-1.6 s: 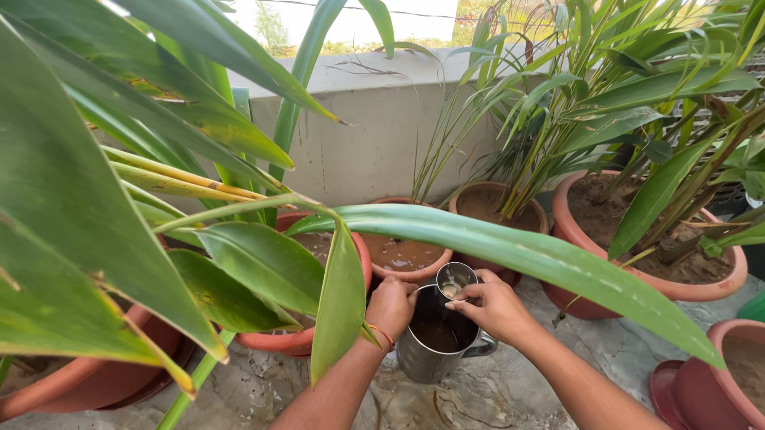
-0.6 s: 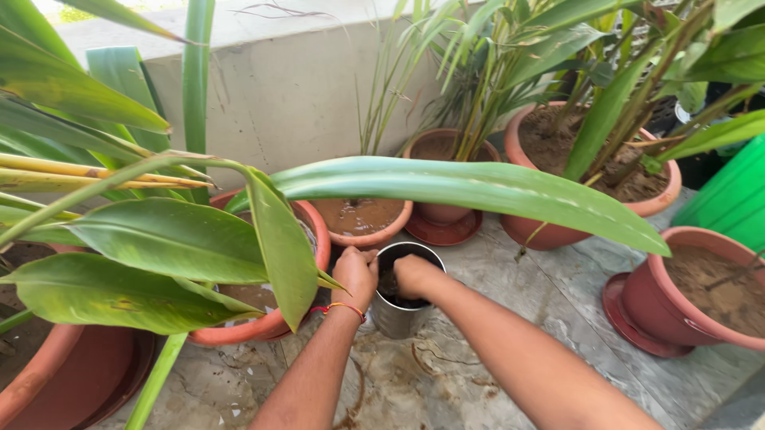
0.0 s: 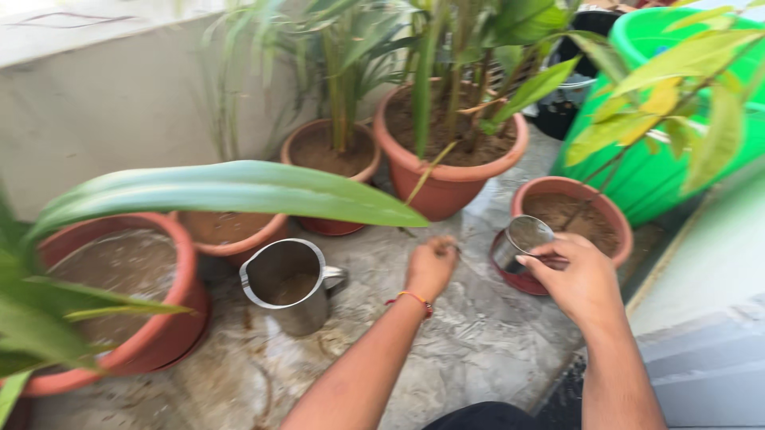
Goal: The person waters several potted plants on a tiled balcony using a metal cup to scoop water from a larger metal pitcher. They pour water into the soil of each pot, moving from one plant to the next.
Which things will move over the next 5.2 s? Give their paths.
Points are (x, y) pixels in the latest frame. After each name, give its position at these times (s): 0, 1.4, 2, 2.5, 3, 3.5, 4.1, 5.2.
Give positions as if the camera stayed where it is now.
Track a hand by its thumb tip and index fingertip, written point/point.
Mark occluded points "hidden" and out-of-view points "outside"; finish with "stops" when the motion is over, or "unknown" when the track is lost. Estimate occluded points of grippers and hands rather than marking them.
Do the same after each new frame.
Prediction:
small steel cup: (521, 242) (559, 244) (557, 249) (541, 276) (575, 273) (572, 225) (571, 233) (590, 260)
terracotta pot with yellow-green leafed sapling and saucer: (567, 233) (499, 267) stops
left hand: (452, 248)/(450, 240) (449, 243)/(441, 229) (474, 265)/(477, 254) (533, 299)/(528, 262) (530, 284)/(524, 264) (513, 245)/(509, 239) (505, 247)/(496, 240) (465, 255)/(468, 245)
right hand: (522, 262)/(534, 253) (553, 260)/(569, 249) (554, 249)/(570, 252) (536, 287)/(571, 267) (551, 279)/(601, 254) (551, 241)/(596, 196) (551, 249)/(579, 216) (566, 269)/(613, 243)

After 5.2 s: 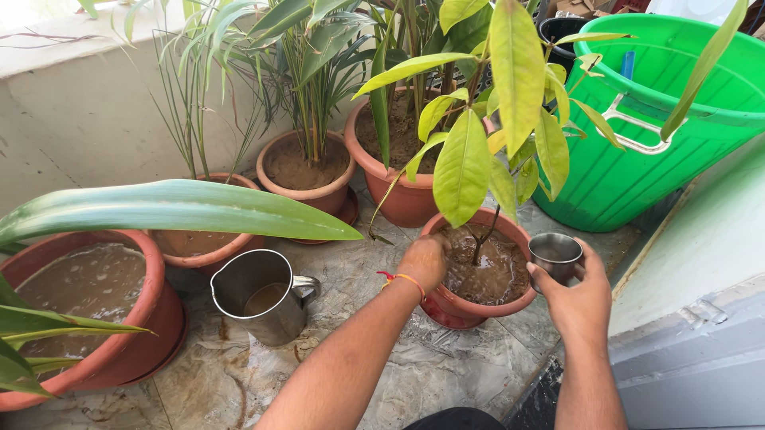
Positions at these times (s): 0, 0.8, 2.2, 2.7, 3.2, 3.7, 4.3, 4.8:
small steel cup: (553, 259) (566, 272) (536, 263) (529, 220) (534, 225) (514, 161) (523, 178) (548, 201)
left hand: (441, 258)/(444, 247) (448, 278)/(440, 251) (444, 301)/(448, 254) (429, 313)/(426, 265) (429, 257)/(426, 241) (443, 195)/(436, 190) (433, 196)/(424, 191) (418, 268)/(409, 224)
right hand: (531, 269)/(576, 241) (545, 288)/(585, 250) (519, 277)/(551, 242) (510, 243)/(541, 192) (511, 240)/(553, 206) (489, 187)/(528, 121) (502, 191)/(547, 142) (526, 214)/(574, 175)

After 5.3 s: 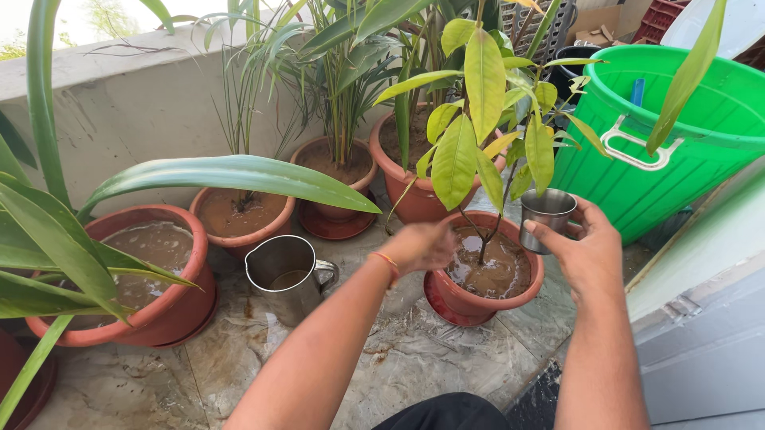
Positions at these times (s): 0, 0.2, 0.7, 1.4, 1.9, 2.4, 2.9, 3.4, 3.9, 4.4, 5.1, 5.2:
small steel cup: (545, 219) (542, 228) (541, 232) (535, 239) (526, 248) (526, 246) (545, 236) (502, 254) (561, 262) (563, 243) (545, 289) (523, 288)
left hand: (453, 267)/(448, 259) (443, 291)/(436, 276) (451, 255)/(461, 249) (456, 408)/(451, 348) (404, 393)/(380, 343) (401, 361)/(379, 328) (447, 323)/(446, 282) (456, 279)/(441, 285) (454, 286)/(452, 302) (455, 285)/(452, 303) (454, 287)/(451, 301) (443, 291)/(442, 297)
right hand: (529, 229)/(558, 199) (525, 237)/(560, 208) (523, 243)/(554, 213) (518, 253)/(547, 222) (509, 259)/(539, 228) (511, 258)/(542, 229) (530, 255)/(556, 215) (493, 276)/(512, 230) (540, 274)/(578, 248) (549, 258)/(581, 223) (530, 296)/(560, 268) (511, 298)/(541, 267)

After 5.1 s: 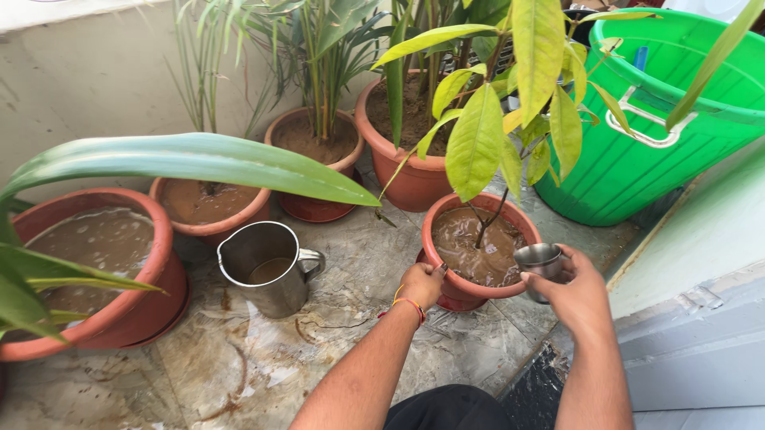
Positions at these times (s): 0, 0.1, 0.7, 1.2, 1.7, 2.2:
small steel cup: (540, 269) (519, 269) (268, 251) (264, 253) (262, 258) hidden
left hand: (443, 267)/(440, 281) (432, 271)/(431, 278) (243, 274)/(231, 263) (253, 282)/(242, 274) (253, 283)/(242, 277) (242, 257)/(235, 254)
right hand: (525, 277)/(556, 247) (506, 280)/(537, 245) (267, 270)/(280, 224) (261, 274)/(268, 232) (267, 269)/(268, 236) (263, 223)/(266, 223)

